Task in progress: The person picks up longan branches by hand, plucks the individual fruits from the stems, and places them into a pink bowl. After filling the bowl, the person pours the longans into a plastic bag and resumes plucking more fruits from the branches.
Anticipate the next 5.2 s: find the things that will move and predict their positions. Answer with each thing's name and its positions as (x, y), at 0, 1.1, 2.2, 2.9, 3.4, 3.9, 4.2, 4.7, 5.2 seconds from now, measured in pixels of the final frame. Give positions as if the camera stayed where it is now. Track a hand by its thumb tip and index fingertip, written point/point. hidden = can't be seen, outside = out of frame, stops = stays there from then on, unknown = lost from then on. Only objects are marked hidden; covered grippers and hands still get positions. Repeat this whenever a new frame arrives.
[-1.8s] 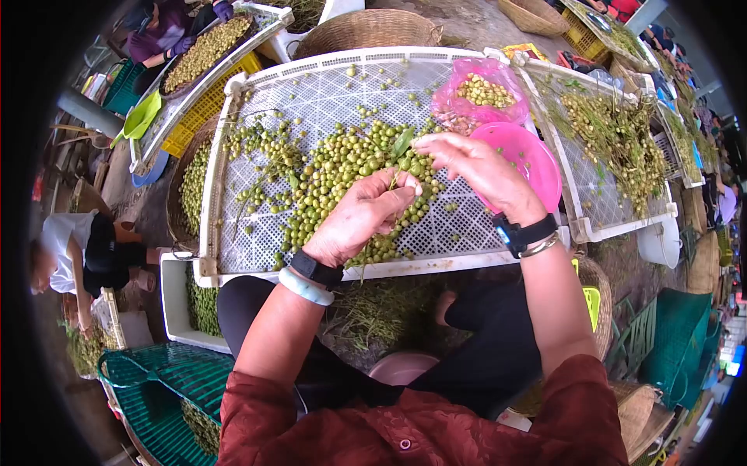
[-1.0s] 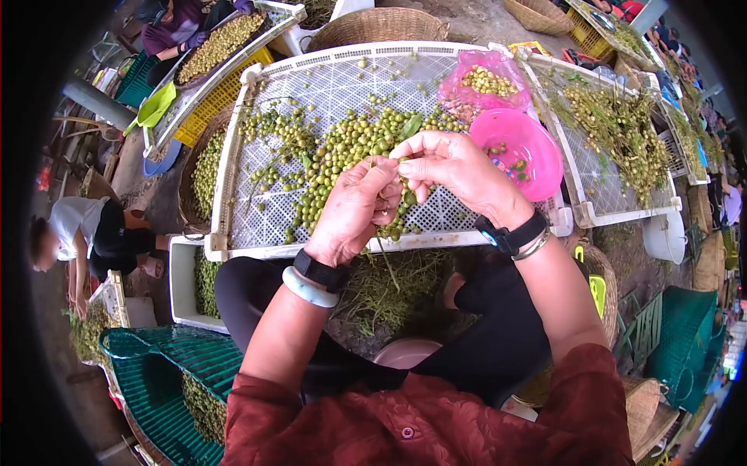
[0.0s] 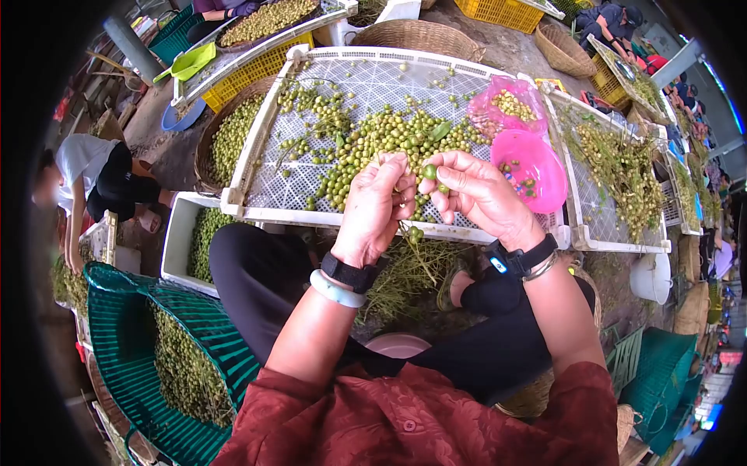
longan branch with yellow-green stem: (411, 227) (432, 193) (413, 200) (408, 207) (378, 227) (411, 219) (401, 197) (404, 197) (409, 195)
left hand: (400, 155)/(402, 170) (437, 180)/(438, 193) (394, 166)/(421, 172) (411, 194)/(415, 204) (366, 163)/(371, 165) (401, 178)/(408, 182) (411, 192)/(414, 195) (413, 196)/(414, 193) (418, 194)/(418, 197)
right hand: (447, 169)/(430, 169) (443, 176)/(443, 180) (431, 186)/(425, 177) (417, 199)/(424, 190) (418, 186)/(407, 203) (408, 194)/(409, 191) (415, 187)/(415, 186) (414, 191)/(408, 187) (432, 180)/(421, 181)

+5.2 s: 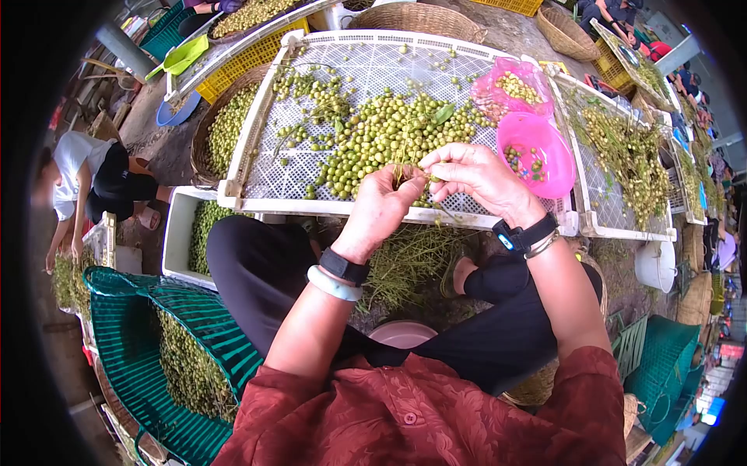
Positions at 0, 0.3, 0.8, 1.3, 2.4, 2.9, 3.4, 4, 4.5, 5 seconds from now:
longan branch with yellow-green stem: (414, 182) (415, 178) (409, 188) (413, 185) (412, 191) (403, 202) (404, 195) hidden hidden hidden
longan branch with large green fruits: hidden hidden hidden hidden hidden hidden hidden hidden (420, 114) (371, 139)
left hand: (423, 180)/(424, 184) (425, 180)/(426, 182) (412, 172)/(411, 178) (414, 169)/(416, 177) (391, 145)/(406, 145) (397, 146)/(433, 145) (377, 139)/(390, 146) (417, 265)/(425, 222) (403, 118)/(423, 134) (377, 138)/(380, 138)
right hand: (439, 165)/(426, 166) (434, 169)/(426, 166) (446, 159)/(436, 161) (440, 149)/(430, 162) (437, 184)/(434, 177) (411, 190)/(412, 181) (439, 174)/(440, 170) (419, 112)/(426, 85) (436, 122)/(425, 106) (433, 109)/(441, 110)

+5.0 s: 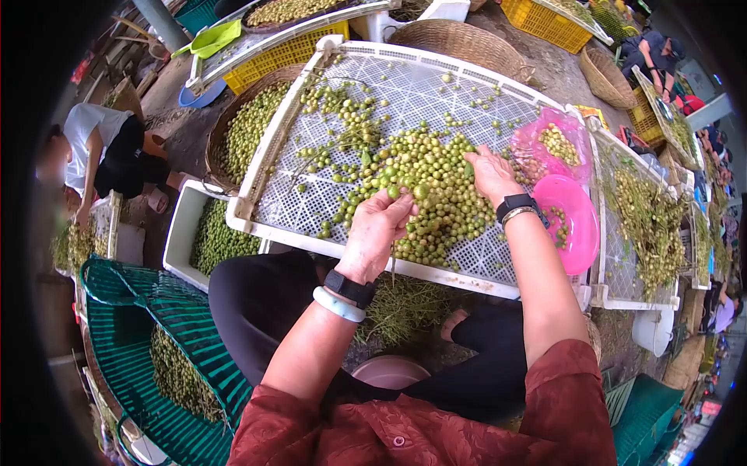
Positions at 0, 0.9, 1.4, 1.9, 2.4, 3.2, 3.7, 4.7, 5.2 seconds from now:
longan branch with large green fruits: (403, 198) (425, 213) (437, 204) (441, 197) (440, 200) (446, 206) (447, 216) (427, 203) (439, 204)
green leaf: (469, 169) (422, 323) stops
left hand: (409, 198)/(412, 198) (417, 214)/(428, 203) (436, 212)/(441, 211) (443, 208)/(450, 200) (445, 211)/(451, 207) (453, 213)/(457, 216) (449, 228)/(455, 226) (432, 197)/(433, 198) (449, 212)/(449, 209)
right hand: (470, 157)/(477, 159) (488, 194)/(482, 198) (460, 194)/(464, 197) (465, 197)/(461, 208) (476, 178)/(481, 185) (464, 206)/(463, 208) (454, 213)/(450, 206) (444, 209)/(448, 193) (464, 185)/(458, 197)

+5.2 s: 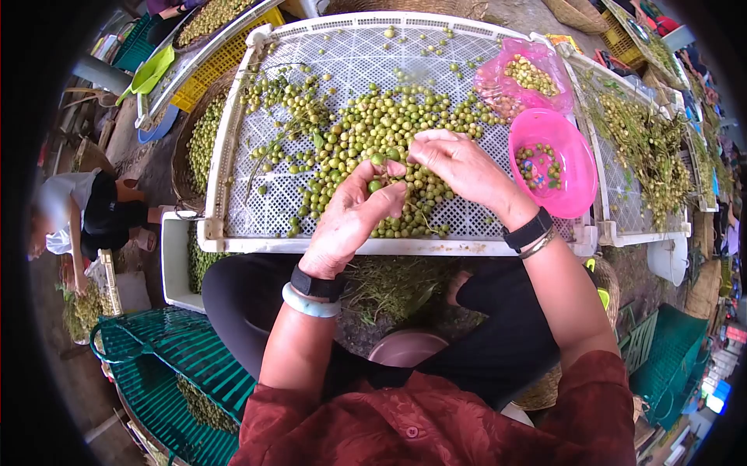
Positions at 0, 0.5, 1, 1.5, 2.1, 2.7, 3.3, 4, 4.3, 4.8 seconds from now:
longan branch with large green fruits: (389, 175) (400, 172) (399, 185) (395, 185) (394, 201) (385, 201) (390, 217) (336, 218) (318, 209) (338, 190)
left hand: (401, 182)/(403, 177) (409, 181)/(418, 184) (398, 174)/(399, 185) (397, 177)/(399, 183) (392, 185)/(395, 188) (382, 187)/(383, 195) (396, 187)/(394, 199) (338, 181)/(346, 188) (317, 177)/(322, 189) (337, 173)/(336, 159)
right hand: (417, 145)/(418, 158) (413, 144)/(398, 148) (406, 178)/(401, 173) (408, 170)/(406, 181) (416, 194)/(408, 199) (394, 205)/(406, 185) (402, 158)/(410, 176) (431, 327)/(438, 321) (409, 329)/(412, 326) (414, 326)/(415, 325)

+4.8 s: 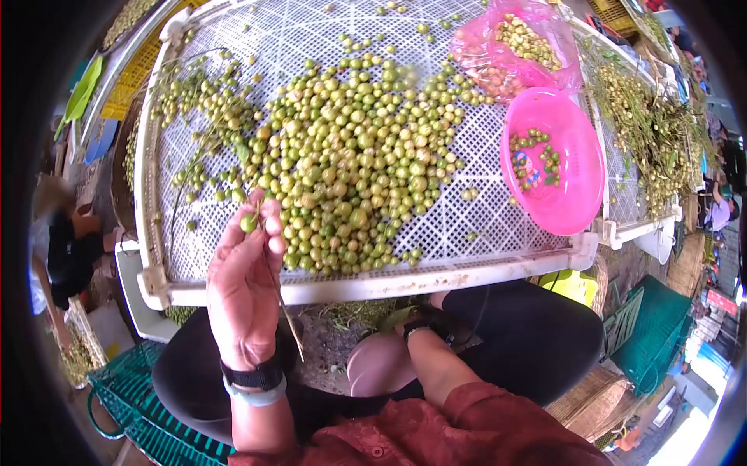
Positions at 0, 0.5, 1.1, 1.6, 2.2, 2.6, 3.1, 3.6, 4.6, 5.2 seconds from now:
longan branch with large green fruits: (264, 250) (290, 250) (292, 371) (292, 314) (286, 317) (288, 336) (318, 370) hidden hidden hidden
thin twiggy longan branch: (216, 130) (216, 130) (216, 130) (216, 130) (216, 130) (216, 130) (216, 130) (216, 130) (294, 173) (302, 176)
left hand: (254, 232)/(255, 196) (291, 225)/(294, 203) (289, 341)/(287, 343) (314, 310)/(323, 302) (267, 271)/(276, 265) (262, 278)/(279, 270) (352, 327)/(353, 311) (353, 363)/(381, 332) (247, 231)/(260, 217) (256, 235)/(267, 237)
right hand: (390, 333)/(392, 330) (365, 351)/(365, 347) (436, 264)/(388, 241) (299, 308)/(299, 286) (294, 225)/(278, 219) (387, 175)/(364, 174) (375, 202)/(358, 193) (364, 253)/(339, 224) (387, 147)/(342, 159) (384, 159)/(378, 157)

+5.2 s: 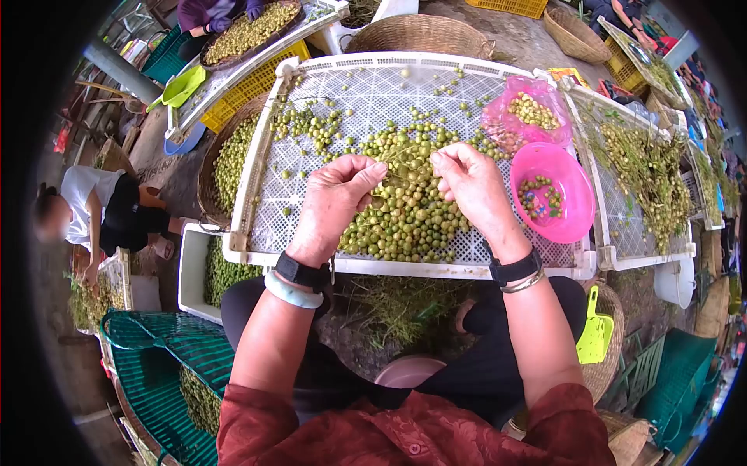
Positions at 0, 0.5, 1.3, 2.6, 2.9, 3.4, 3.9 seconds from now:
thin twiggy longan branch: (391, 175) (405, 156) (402, 149) (409, 161) (395, 167) (397, 175) (390, 166)
left hand: (383, 168)/(384, 174) (396, 160)/(400, 167) (398, 150)/(400, 157) (401, 152)/(403, 154) (391, 151)/(392, 151) (411, 173)/(407, 166) (380, 149)/(386, 151)
right hand: (436, 156)/(433, 162) (417, 163)/(413, 151) (435, 151)/(427, 141) (429, 155)/(438, 145) (455, 139)/(461, 133) (413, 166)/(419, 163) (472, 137)/(469, 142)

